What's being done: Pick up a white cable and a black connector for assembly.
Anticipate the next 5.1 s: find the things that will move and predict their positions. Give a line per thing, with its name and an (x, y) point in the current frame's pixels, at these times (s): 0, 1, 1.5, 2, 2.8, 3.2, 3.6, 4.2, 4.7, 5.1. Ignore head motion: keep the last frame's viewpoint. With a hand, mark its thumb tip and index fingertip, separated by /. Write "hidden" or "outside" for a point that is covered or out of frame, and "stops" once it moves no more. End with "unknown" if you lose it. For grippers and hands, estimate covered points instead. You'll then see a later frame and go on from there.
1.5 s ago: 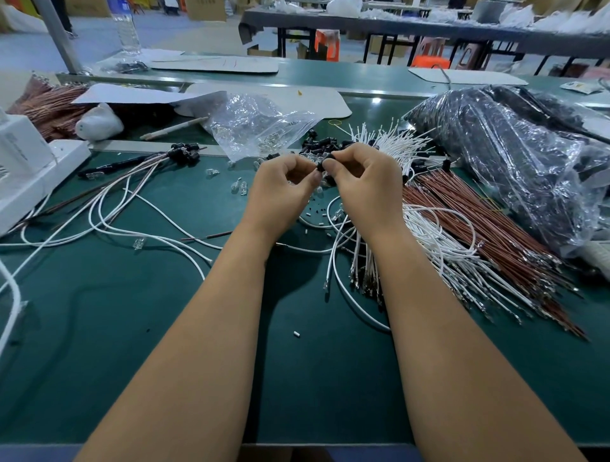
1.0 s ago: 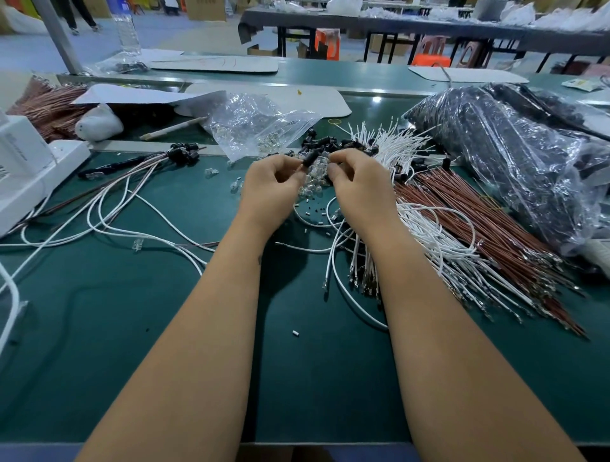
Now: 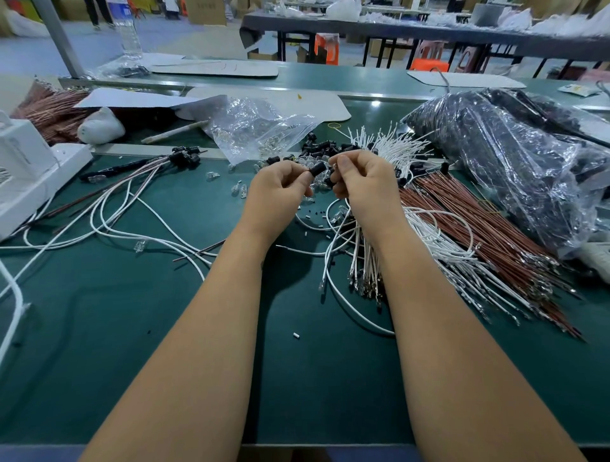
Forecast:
black connector with white and brown wires: (317, 169) (320, 173) (320, 173) (323, 174) (307, 161) (309, 164) (317, 167) (319, 168) (319, 172) (319, 173)
left hand: (307, 175)/(311, 181) (312, 177)/(312, 184) (311, 178)/(311, 183) (314, 176)/(314, 184) (305, 162)/(311, 159) (299, 169)/(308, 165) (301, 173)/(310, 169) (308, 174)/(311, 174) stops
right hand: (342, 160)/(330, 163) (337, 163)/(334, 161) (339, 169)/(333, 165) (338, 166)/(334, 163) (349, 160)/(345, 155) (343, 155)/(340, 152) (338, 160)/(335, 158) (339, 161)/(336, 159) (338, 165)/(333, 161) (335, 168)/(332, 168)

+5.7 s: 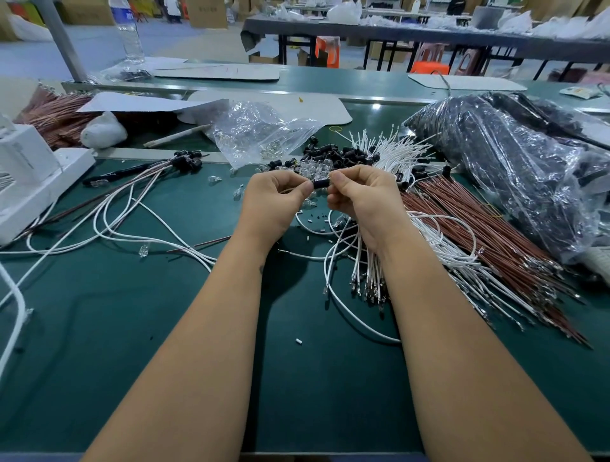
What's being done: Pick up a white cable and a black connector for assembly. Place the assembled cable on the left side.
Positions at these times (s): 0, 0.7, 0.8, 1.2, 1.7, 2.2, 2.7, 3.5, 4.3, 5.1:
black connector with white and brown wires: (321, 184) (325, 182) (324, 183) (325, 179) (318, 169) (320, 167) (316, 168) (277, 158) (319, 170) (320, 173)
left hand: (311, 185)/(312, 189) (316, 180)/(317, 186) (316, 180)/(317, 187) (315, 179)/(315, 188) (308, 173)/(314, 181) (306, 174)/(316, 177) (308, 168)/(313, 170) (272, 163)/(281, 166) (309, 171)/(311, 184) (310, 172)/(310, 177)
right hand: (331, 177)/(330, 181) (334, 174)/(335, 181) (335, 175)/(334, 182) (334, 173)/(336, 179) (351, 166)/(349, 164) (324, 177)/(318, 167) (320, 176)/(324, 175) (313, 206)/(303, 197) (336, 163)/(340, 158) (337, 170)/(331, 166)

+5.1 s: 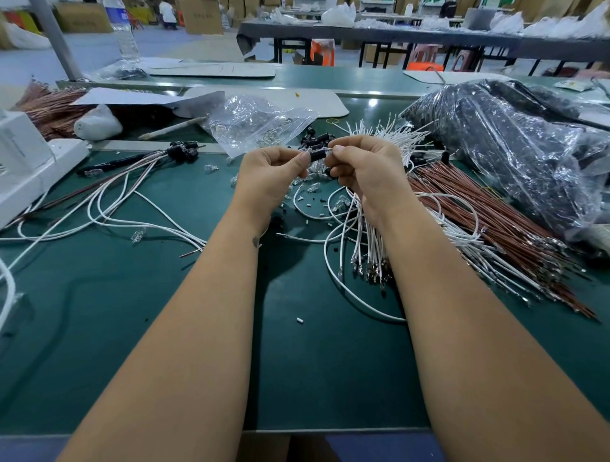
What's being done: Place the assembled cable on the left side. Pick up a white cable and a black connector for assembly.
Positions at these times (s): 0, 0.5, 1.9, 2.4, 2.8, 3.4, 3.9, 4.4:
black connector with white and brown wires: (317, 155) (317, 161) (318, 161) (318, 160) (325, 152) (326, 150) (337, 151) (348, 155)
left hand: (307, 155)/(307, 160) (307, 158)/(306, 166) (308, 159)/(308, 170) (309, 158)/(305, 169) (317, 153)/(319, 172) (316, 152)/(321, 162) (330, 158)/(337, 169) (341, 162)/(339, 180)
right hand: (335, 152)/(329, 148) (329, 162)/(326, 159) (331, 161)/(327, 160) (328, 157)/(326, 158) (342, 142)/(328, 141) (335, 140)/(324, 143) (354, 129)/(324, 124) (351, 137)/(339, 164)

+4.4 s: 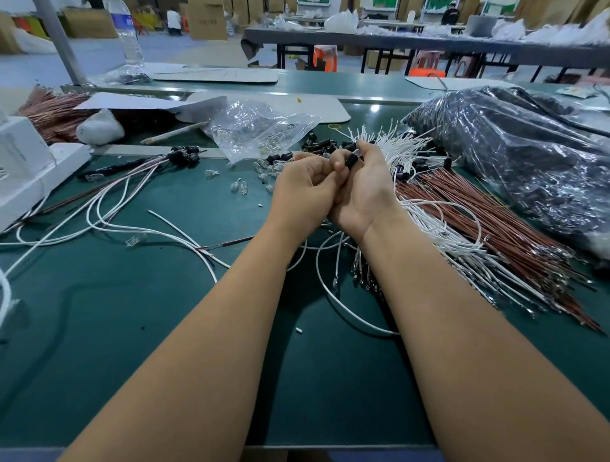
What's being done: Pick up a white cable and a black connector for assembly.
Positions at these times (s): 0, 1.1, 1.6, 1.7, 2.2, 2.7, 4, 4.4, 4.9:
black connector with white and brown wires: (350, 161) (313, 159) (297, 145) (297, 144) (304, 159) (229, 142) (310, 160) (314, 165) (316, 168)
left hand: (342, 168)/(340, 186) (301, 169)/(313, 174) (301, 151)/(309, 147) (301, 153)/(309, 147) (296, 167)/(305, 168) (231, 155)/(240, 154) (300, 169)/(305, 168) (303, 169)/(310, 170) (305, 172)/(311, 172)
right hand: (352, 144)/(340, 170) (359, 126)/(346, 145) (341, 154)/(328, 146) (337, 153)/(334, 141) (337, 157)/(333, 148) (298, 194)/(270, 180) (330, 150)/(334, 150) (336, 150)/(332, 154) (329, 154)/(327, 160)

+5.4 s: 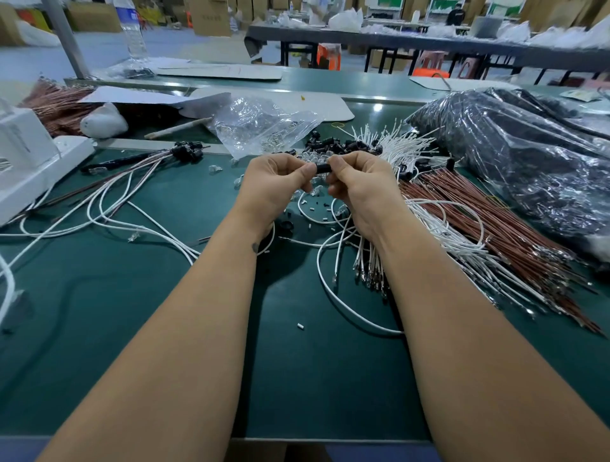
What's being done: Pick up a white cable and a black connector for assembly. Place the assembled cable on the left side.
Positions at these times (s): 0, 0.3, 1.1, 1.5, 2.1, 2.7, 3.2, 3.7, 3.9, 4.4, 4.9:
black connector with white and brown wires: (323, 169) (326, 164) (329, 158) (344, 145) (155, 151) (159, 169) stops
white cable: hidden hidden hidden hidden hidden hidden hidden (334, 146) (337, 129) (480, 142) (501, 245)
left hand: (315, 166)/(315, 173) (318, 162)/(318, 171) (322, 158)/(326, 172) (320, 162)/(328, 181) (123, 157)/(124, 142) (306, 178)/(321, 162) (291, 176)/(315, 171) (310, 162)/(335, 114) (287, 151)/(302, 145) (311, 161)/(316, 153) (265, 154)/(268, 144)
right hand: (330, 159)/(330, 166) (334, 151)/(333, 162) (334, 152)/(335, 151) (388, 129)/(385, 127) (351, 156)/(344, 148) (395, 176)/(391, 163) (396, 191)/(389, 191) (335, 150)/(327, 141) (373, 142)/(362, 142) (331, 159)/(324, 157) (419, 137)/(409, 137)

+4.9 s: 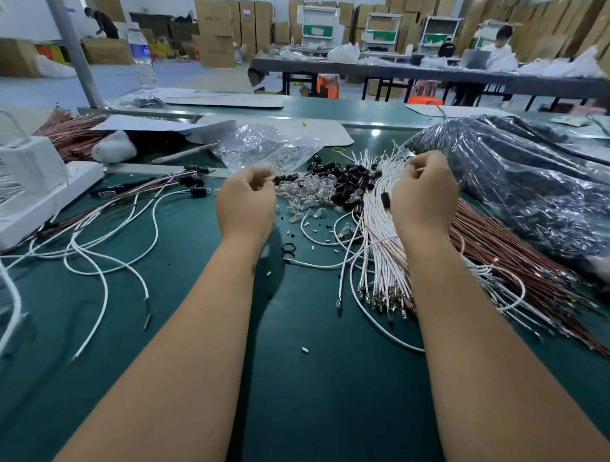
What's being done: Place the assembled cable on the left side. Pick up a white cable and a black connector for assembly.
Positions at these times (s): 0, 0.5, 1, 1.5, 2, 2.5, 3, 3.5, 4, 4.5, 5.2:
white cable: (500, 270) (495, 257) (495, 257) (495, 257) (495, 257) (495, 257) (495, 257) (495, 257) (495, 257) hidden hidden
white cable: hidden hidden (333, 195) (331, 193) (330, 188) (330, 173) (330, 176) (331, 173) (331, 172) (235, 208) (215, 235)
black connector: hidden hidden (318, 175) (299, 171) (309, 179) (313, 177) (319, 191) (320, 198) (322, 196) (330, 184) (319, 183)
left hand: (268, 179)/(272, 170) (309, 207)/(322, 206) (321, 187)/(318, 168) (292, 183)/(294, 166) (304, 187)/(309, 168) (306, 185)/(305, 163) (313, 202)/(312, 172) (308, 196)/(310, 180) (309, 193)/(310, 199) (285, 191)/(312, 163) (308, 184)/(317, 181)
right hand: (416, 163)/(407, 163) (390, 208)/(378, 208) (326, 173)/(323, 171) (337, 183)/(327, 177) (335, 183)/(325, 179) (331, 185)/(321, 188) (334, 188)/(331, 171) (328, 197)/(320, 191) (331, 195)/(326, 191) (348, 188)/(339, 176) (336, 187)/(325, 174)

